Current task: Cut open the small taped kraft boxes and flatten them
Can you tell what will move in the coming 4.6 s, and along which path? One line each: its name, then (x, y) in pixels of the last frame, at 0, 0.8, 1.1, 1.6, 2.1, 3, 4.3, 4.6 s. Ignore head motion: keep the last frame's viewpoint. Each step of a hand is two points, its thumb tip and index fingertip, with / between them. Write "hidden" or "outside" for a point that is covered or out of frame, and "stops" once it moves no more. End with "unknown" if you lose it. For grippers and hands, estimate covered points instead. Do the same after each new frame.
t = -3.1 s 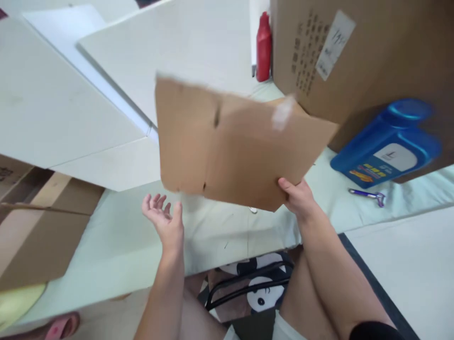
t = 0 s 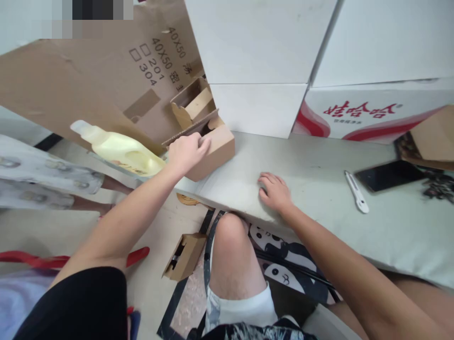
small kraft box: (207, 148) (358, 174) (340, 173) (328, 173) (330, 170) (336, 167) (356, 175) (341, 178)
left hand: (208, 141)/(200, 149) (342, 162)/(339, 168) (307, 145)/(308, 147) (299, 150)/(304, 147) (299, 148)/(299, 145) (306, 138)/(300, 141) unknown
right hand: (262, 189)/(257, 183) (391, 168)/(391, 156) (385, 170)/(371, 167) (357, 188)/(349, 172) (357, 199)/(354, 177) (357, 194)/(360, 176) (389, 177)/(423, 145) (377, 177)/(396, 151)

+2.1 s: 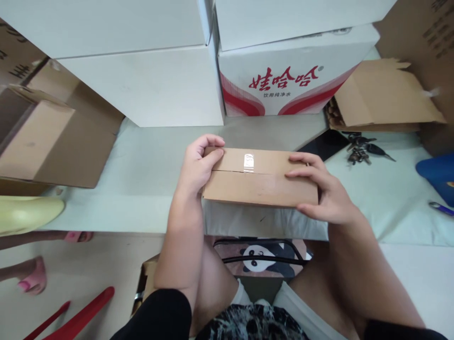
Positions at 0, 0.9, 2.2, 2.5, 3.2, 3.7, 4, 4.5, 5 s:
small kraft box: (259, 177) (263, 176) (286, 177) (276, 178) (277, 173) (273, 178) (269, 168) (266, 178) (273, 171)
left hand: (222, 153)/(222, 148) (213, 146)/(217, 146) unknown
right hand: (290, 207)/(284, 180) (290, 200)/(289, 179) (316, 176)/(342, 130) (307, 173)/(321, 136) (331, 186)/(325, 189) (316, 168)/(316, 168) (308, 165)/(294, 158) (311, 186)/(299, 183) (325, 162)/(317, 164)

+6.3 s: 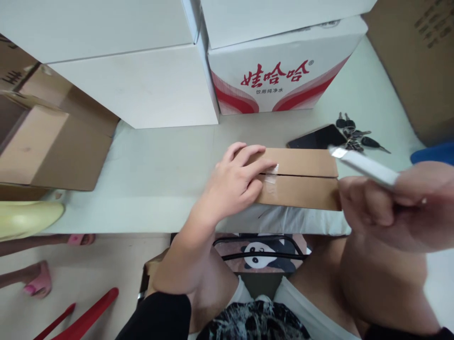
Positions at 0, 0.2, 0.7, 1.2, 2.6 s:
white utility knife: (376, 170) (364, 197) (362, 190) (348, 192) (330, 192)
right hand: (448, 185)/(402, 210) (373, 178)/(336, 176) (353, 181)/(316, 185) (293, 186)/(294, 187) (288, 181)/(282, 183)

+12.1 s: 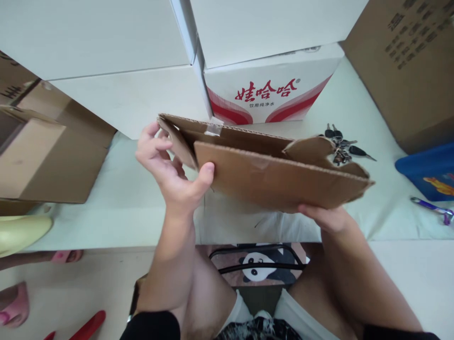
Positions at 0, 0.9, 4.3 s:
small kraft box: (266, 167) (261, 156) (356, 59)
left hand: (218, 167)/(174, 148) (202, 141)/(192, 144) (334, 111)/(332, 115)

